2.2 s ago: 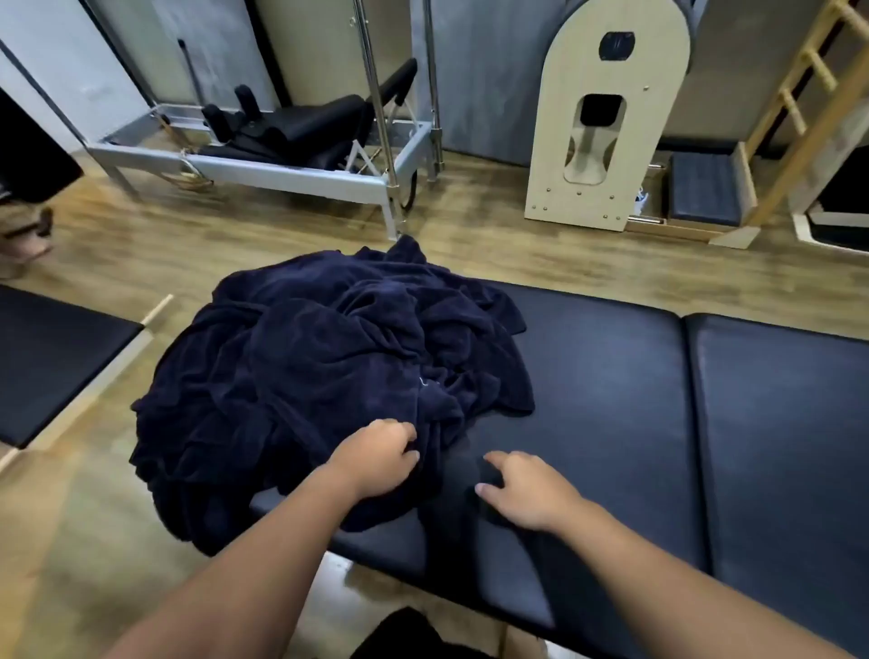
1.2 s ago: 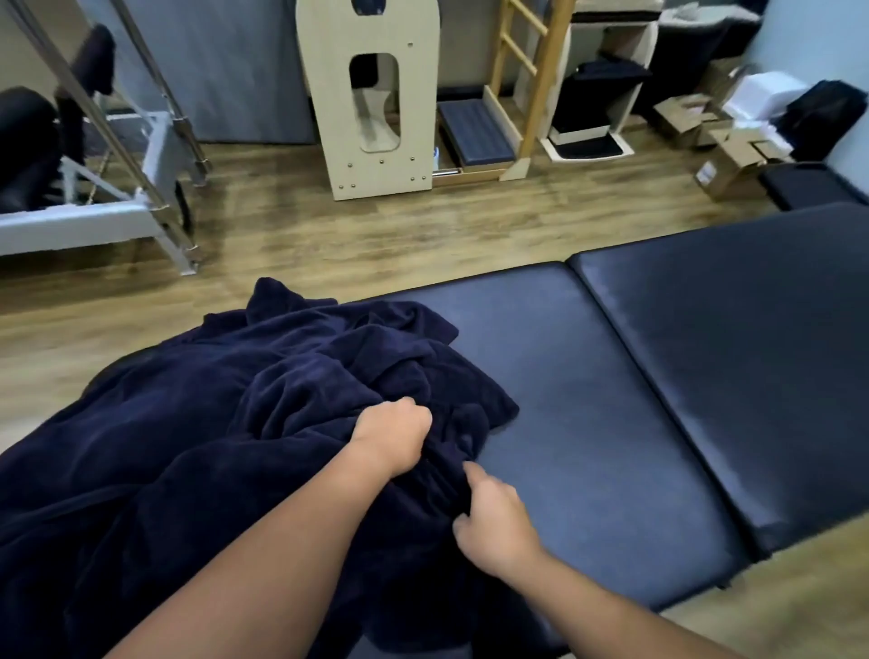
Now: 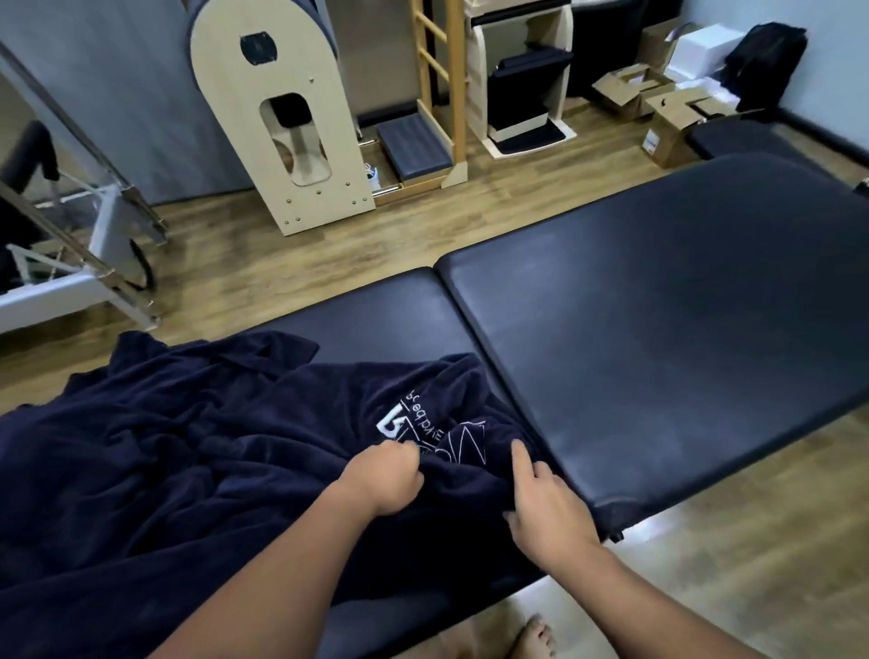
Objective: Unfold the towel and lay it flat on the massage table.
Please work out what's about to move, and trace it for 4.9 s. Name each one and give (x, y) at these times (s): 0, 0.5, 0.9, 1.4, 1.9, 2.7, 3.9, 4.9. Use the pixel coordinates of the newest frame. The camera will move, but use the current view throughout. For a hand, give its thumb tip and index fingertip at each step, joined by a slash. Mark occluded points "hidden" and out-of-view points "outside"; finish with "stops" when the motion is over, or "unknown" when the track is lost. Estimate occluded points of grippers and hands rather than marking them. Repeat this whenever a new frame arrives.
navy towel with white logo: (299, 489) (380, 443) (537, 441) (591, 388) (683, 294) (822, 240) (753, 255) (782, 314)
left hand: (414, 470)/(405, 467) (509, 385)/(500, 384) (572, 396)/(571, 340) (635, 344)/(640, 318) (750, 281)/(754, 238) (866, 265)/(855, 204) (860, 306)/(856, 253) outside/(836, 358)
right hand: (500, 507)/(519, 437) (609, 438)/(607, 409) (720, 428)/(721, 398) (750, 403)/(723, 373) outside outside outside outside

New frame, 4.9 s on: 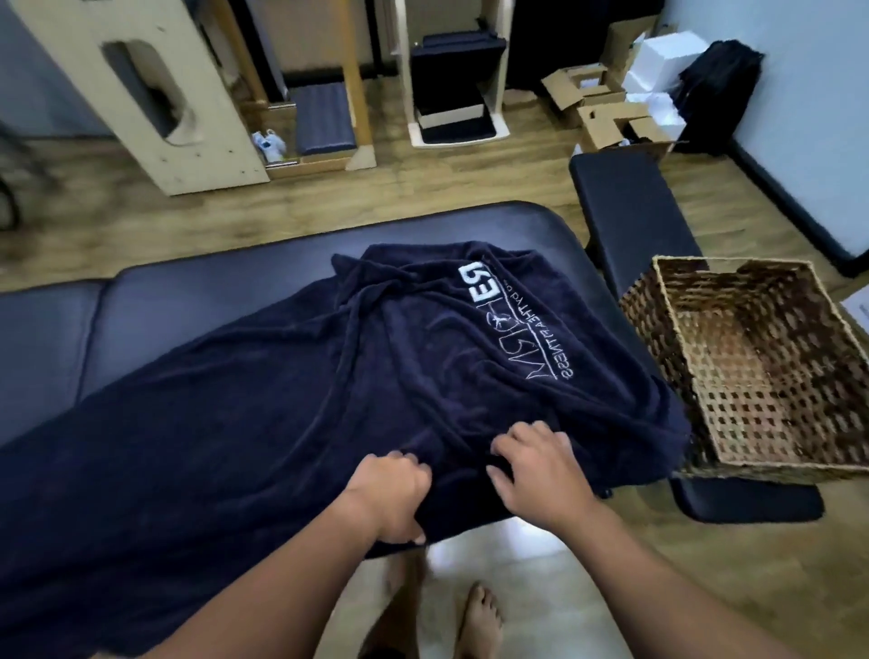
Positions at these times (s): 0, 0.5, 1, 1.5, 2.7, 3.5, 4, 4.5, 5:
navy towel with white logo: (278, 435) (265, 445) (275, 430) (297, 457) (278, 402) (276, 367) (294, 357) stops
left hand: (428, 532)/(415, 482) (288, 570)/(303, 557) (286, 490)/(276, 496) (277, 385)/(277, 386) (349, 308)/(336, 265) (381, 338)/(382, 256) (416, 315)/(415, 244) stops
right hand: (491, 473)/(497, 458) (416, 560)/(447, 559) (409, 487)/(416, 457) (377, 370)/(384, 347) (391, 263)/(390, 256) (488, 219)/(490, 217) (501, 198)/(511, 205) (500, 202)/(495, 200) (473, 205)/(478, 194)

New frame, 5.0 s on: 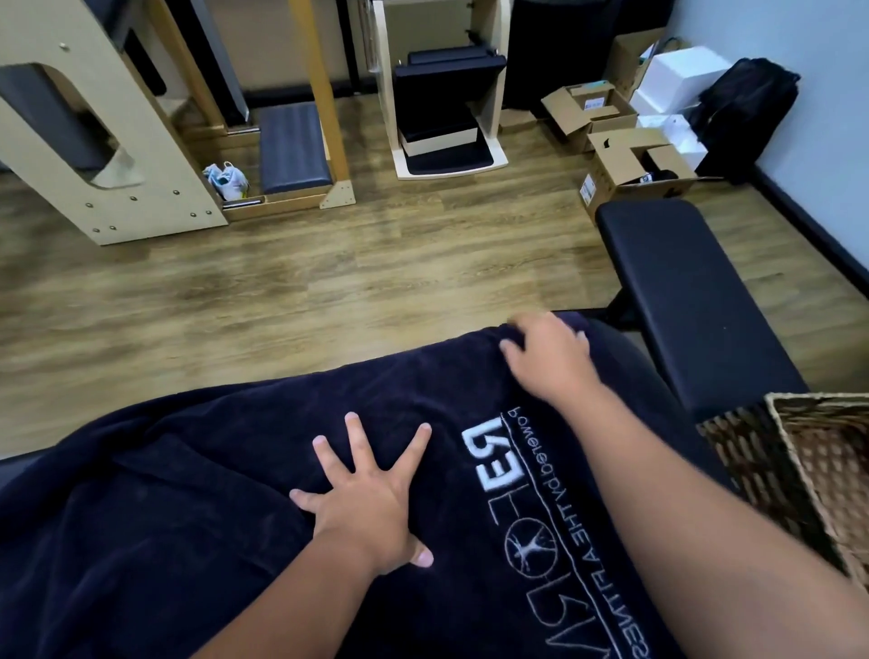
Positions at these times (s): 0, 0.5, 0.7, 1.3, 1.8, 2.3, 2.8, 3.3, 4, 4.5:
navy towel with white logo: (251, 530) (247, 530) (250, 528) (250, 528) (208, 568) (232, 608) (286, 563) (296, 589) (306, 574) (312, 575)
left hand: (432, 552)/(424, 419) (434, 557)/(427, 424) (460, 581)/(482, 513) outside outside outside outside outside outside outside
right hand: (509, 341)/(512, 316) (621, 562)/(647, 525) outside/(693, 594) outside outside outside outside outside outside outside

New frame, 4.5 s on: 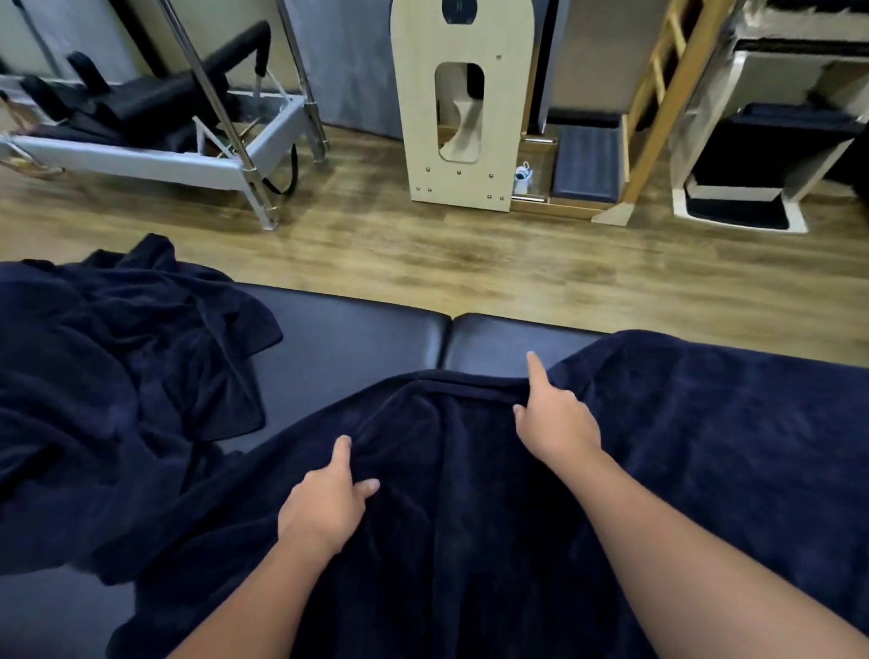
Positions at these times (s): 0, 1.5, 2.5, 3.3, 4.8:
navy towel with white logo: (570, 516) (579, 527) (552, 535) (531, 521) (495, 530)
left hand: (368, 474)/(346, 446) (213, 343)/(209, 332) (128, 265)/(133, 246) (172, 435)/(154, 449) (192, 333)/(177, 333)
right hand: (521, 404)/(530, 365) (147, 622)/(229, 557) (151, 496)/(155, 505) (102, 588)/(129, 574) (22, 518)/(64, 513)

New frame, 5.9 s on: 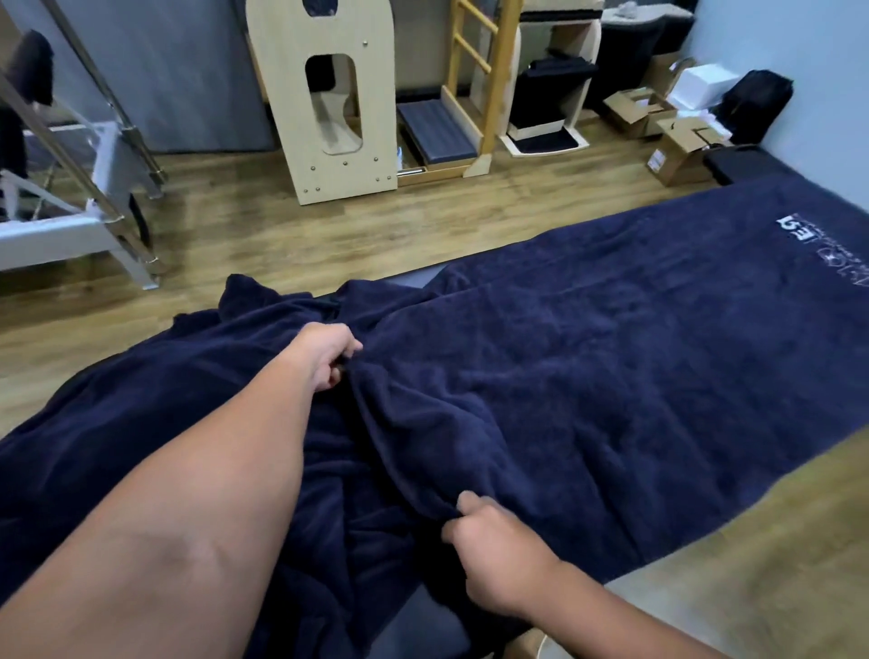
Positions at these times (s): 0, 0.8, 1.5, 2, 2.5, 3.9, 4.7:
navy towel with white logo: (611, 353) (698, 339) (746, 328) (772, 321) (826, 307) (836, 267) (863, 277)
left hand: (346, 358)/(361, 344) (553, 251)/(513, 203) (690, 209)/(657, 165) (773, 191)/(740, 150) (842, 175)/(812, 131) outside (833, 375)/(818, 363)
right hand: (475, 556)/(456, 545) (788, 471)/(749, 471) outside/(859, 369) outside outside outside outside/(859, 301)

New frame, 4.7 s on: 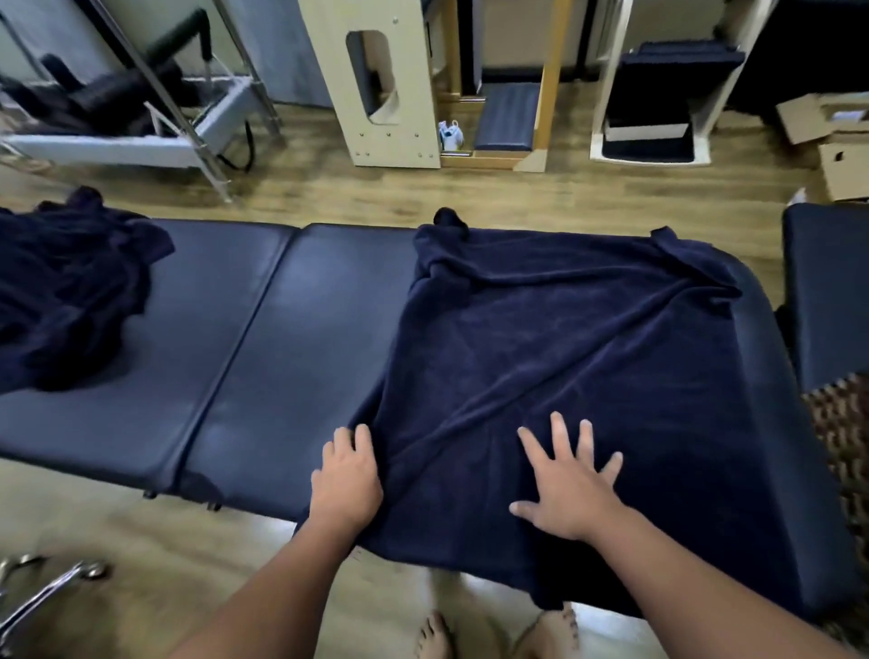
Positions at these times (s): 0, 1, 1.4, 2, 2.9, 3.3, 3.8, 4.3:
navy towel with white logo: (570, 401) (532, 411) (513, 415) (534, 405) (556, 358) (548, 348) (515, 334) (506, 340)
left hand: (365, 465)/(362, 445) (303, 530)/(290, 500) (265, 535)/(276, 525) (364, 397)/(365, 396) (459, 250)/(472, 226) (470, 221)/(466, 232) (389, 197)/(376, 188) (385, 243)/(381, 243)
right hand: (509, 502)/(525, 424) (491, 530)/(480, 463) (484, 541)/(465, 465) (469, 432)/(492, 404) (630, 257)/(630, 230) (631, 254)/(633, 235) (675, 223)/(686, 225) (516, 261)/(532, 238)

